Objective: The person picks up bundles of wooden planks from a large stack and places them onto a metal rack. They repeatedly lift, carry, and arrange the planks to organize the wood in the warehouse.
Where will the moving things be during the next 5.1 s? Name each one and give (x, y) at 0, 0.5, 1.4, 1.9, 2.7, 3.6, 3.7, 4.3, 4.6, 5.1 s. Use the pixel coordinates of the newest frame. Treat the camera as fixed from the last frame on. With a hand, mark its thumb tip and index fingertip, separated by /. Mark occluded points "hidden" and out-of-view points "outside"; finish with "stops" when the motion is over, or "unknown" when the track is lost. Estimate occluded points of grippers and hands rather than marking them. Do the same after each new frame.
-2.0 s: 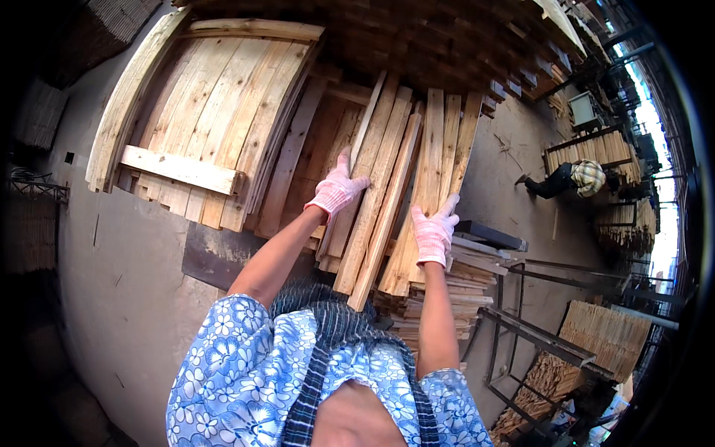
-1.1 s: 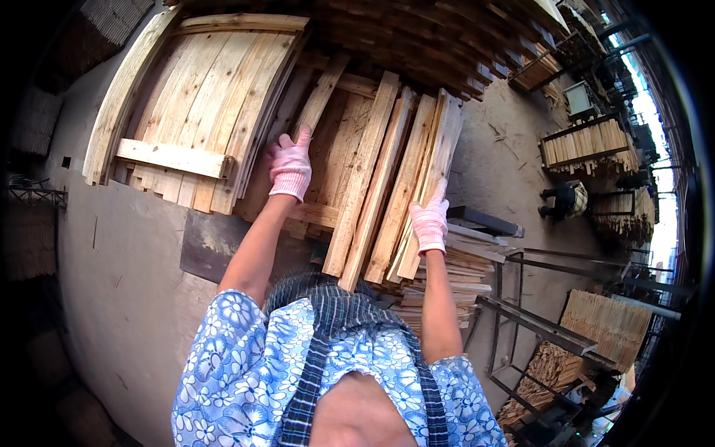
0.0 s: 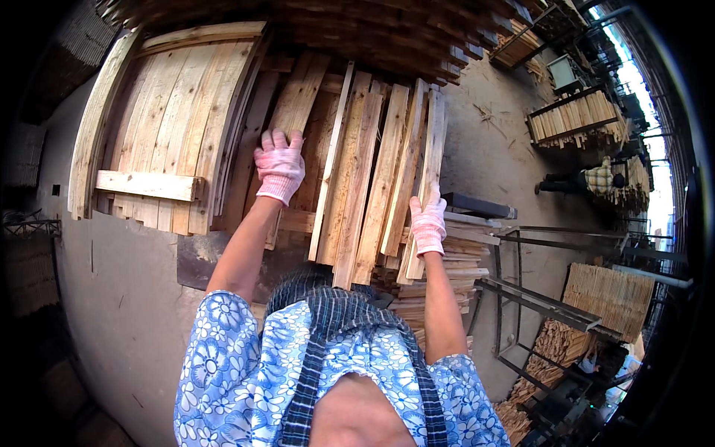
small bunch of pale planks: (425, 182) (408, 174) (355, 159) (359, 155) (359, 145) (403, 167) (402, 165) (366, 172) stops
left hand: (293, 150)/(294, 129) (342, 184)/(337, 165) (293, 214)/(274, 190) (300, 107)/(302, 89) (275, 72)/(282, 64) (327, 111)/(338, 97) (323, 117)/(334, 104) (380, 93)/(397, 73) (389, 87)/(407, 69) (398, 304)/(398, 298)
right hand: (413, 199)/(434, 181) (391, 186)/(419, 159) (342, 175)/(370, 148) (346, 148)/(384, 120) (337, 151)/(369, 124) (386, 153)/(400, 132) (388, 155)/(400, 135) (369, 236)/(376, 207) (362, 222)/(373, 198) (383, 307)/(377, 308)

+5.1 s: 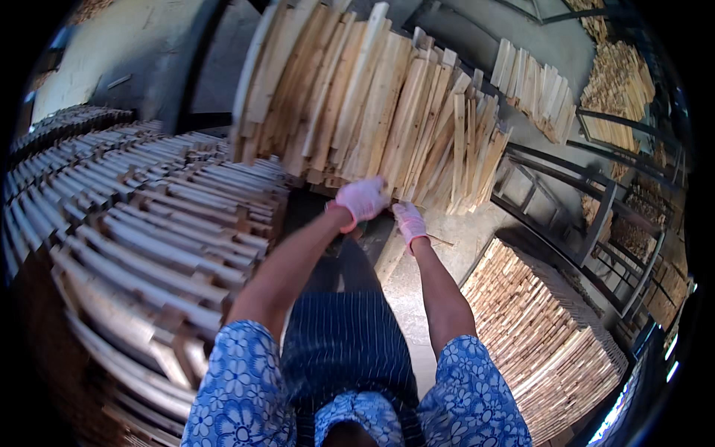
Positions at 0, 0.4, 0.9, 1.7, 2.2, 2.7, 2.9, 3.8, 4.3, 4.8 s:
bundle of wooden planks: (416, 129) (402, 133) (410, 136) (373, 228) (364, 257) (305, 207) (147, 194) (149, 357) (157, 356) (157, 357)
left hand: (384, 206)/(379, 192) (396, 199)/(374, 169) (405, 187)/(376, 168) (387, 266)/(361, 253) (364, 257)/(372, 249) (313, 293)/(308, 230) (215, 394)/(175, 283) (184, 382)/(171, 384) (182, 387)/(178, 380) (177, 382)/(174, 380)
right hand: (392, 203)/(396, 202) (407, 168)/(425, 168) (407, 160)/(418, 162) (391, 235)/(382, 225) (379, 243)/(371, 237) (351, 250)/(349, 203) (229, 347)/(197, 221) (135, 342)/(108, 291) (140, 329)/(92, 295) (127, 323)/(91, 298)

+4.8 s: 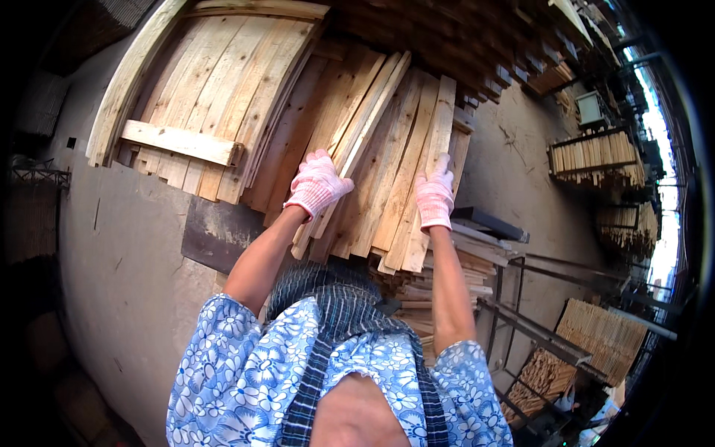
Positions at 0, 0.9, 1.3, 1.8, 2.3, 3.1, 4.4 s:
bundle of wooden planks: (349, 151) (346, 147) (431, 182) (430, 183) (440, 192) (428, 176) hidden
left hand: (349, 184)/(320, 158) (339, 171)/(319, 150) (418, 217)/(404, 188) (353, 175)/(352, 150) (456, 206)/(453, 181) (415, 225)/(423, 197) (410, 254)/(397, 243)
right hand: (417, 170)/(446, 152) (425, 182)/(448, 171) (432, 169)/(458, 160) (434, 172)/(452, 158) (472, 157)/(475, 148) (455, 161)/(465, 151) (405, 283)/(406, 299)

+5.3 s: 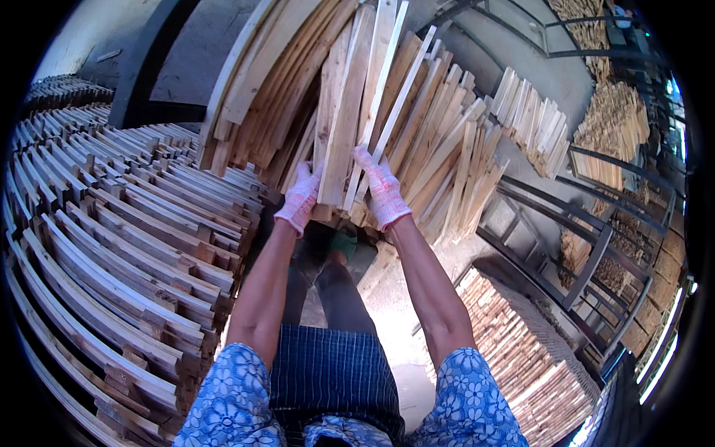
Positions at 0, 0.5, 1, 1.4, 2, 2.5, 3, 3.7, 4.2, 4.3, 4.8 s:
bundle of mixed wooden planks: (357, 112) (362, 98) (353, 158) (383, 192) (372, 230) hidden hidden outside (126, 446) outside outside
left hand: (322, 156)/(316, 162) (329, 151)/(322, 151) (347, 205)/(314, 196) (396, 263)/(339, 212) (385, 302)/(343, 247) unknown
right hand: (357, 149)/(367, 150) (366, 145)/(365, 139) (375, 202)/(366, 194) (422, 248)/(391, 243) (398, 274)/(368, 266) outside unknown

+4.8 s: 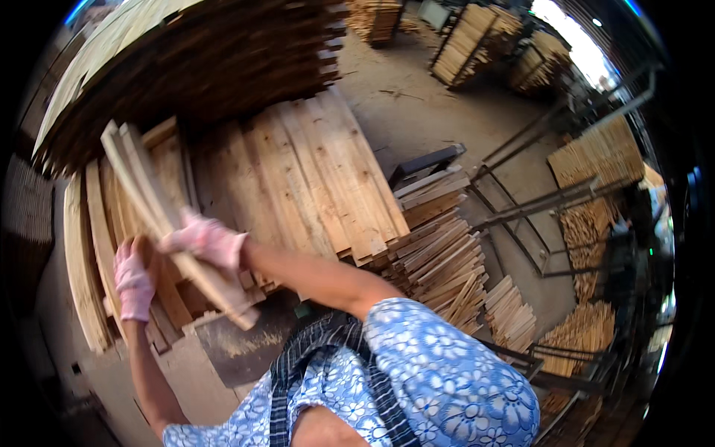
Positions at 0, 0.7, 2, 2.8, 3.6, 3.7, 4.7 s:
bundle of mixed wooden planks: (140, 240) (128, 247) (128, 247) (127, 250) (124, 242) stops
narrow wooden slat: hidden hidden hidden hidden (319, 186) (323, 186) (263, 133)
narrow wooden slat: hidden hidden hidden hidden (230, 233) (258, 232) (279, 366)
left hand: (146, 252)/(133, 232) (298, 214)/(272, 201) (285, 206)/(270, 202) (124, 248)/(105, 231) (232, 240)/(207, 213) (268, 228)/(246, 219) (278, 367)/(271, 360)
right hand: (167, 244)/(174, 227) (341, 209)/(350, 189) (291, 246)/(282, 217) (136, 237)/(140, 207) (321, 203)/(313, 179) (323, 202)/(318, 179) (300, 133)/(275, 129)

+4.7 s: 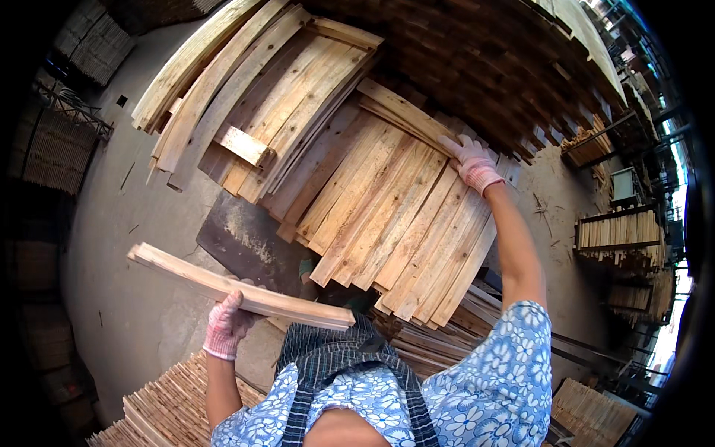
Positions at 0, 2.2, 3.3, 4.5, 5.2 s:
bundle of mixed wooden planks: (218, 89) (218, 89) (244, 83) (364, 180) (364, 167)
narrow wooden slat: (430, 129) (459, 146) stops
narrow wooden slat: (239, 293) (380, 241) (396, 254) stops
left hand: (237, 292)/(240, 280) (356, 281)/(353, 272) (238, 60)/(253, 60) (362, 148)/(352, 111) (367, 136)/(368, 116)
right hand: (455, 163)/(441, 138) (403, 266)/(388, 245) (238, 73)/(293, 73) (442, 215)/(477, 200) (373, 171)/(402, 149)

